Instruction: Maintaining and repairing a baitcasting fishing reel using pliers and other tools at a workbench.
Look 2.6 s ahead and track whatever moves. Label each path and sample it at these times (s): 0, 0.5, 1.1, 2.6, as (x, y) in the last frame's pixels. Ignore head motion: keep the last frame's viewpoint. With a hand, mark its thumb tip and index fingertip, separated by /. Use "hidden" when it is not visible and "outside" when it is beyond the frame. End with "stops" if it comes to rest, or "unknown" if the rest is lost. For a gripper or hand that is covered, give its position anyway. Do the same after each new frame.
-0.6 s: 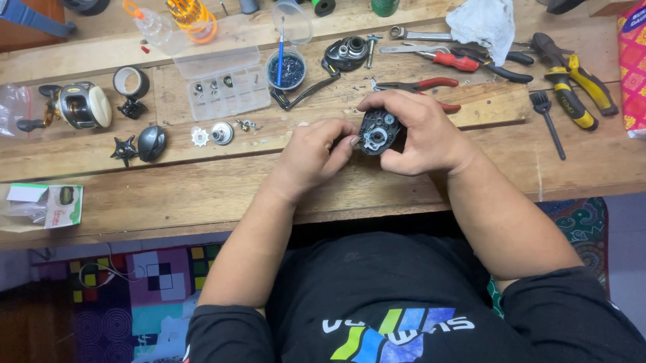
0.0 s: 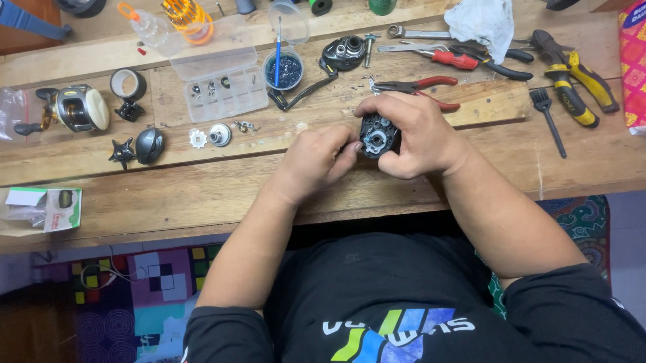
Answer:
left hand: (357, 147)/(355, 145) (359, 148)/(355, 148) (356, 143)/(351, 144) (356, 148)/(346, 106)
right hand: (387, 152)/(358, 114) (385, 152)/(356, 117) (389, 147)/(361, 109) (369, 124)/(355, 98)

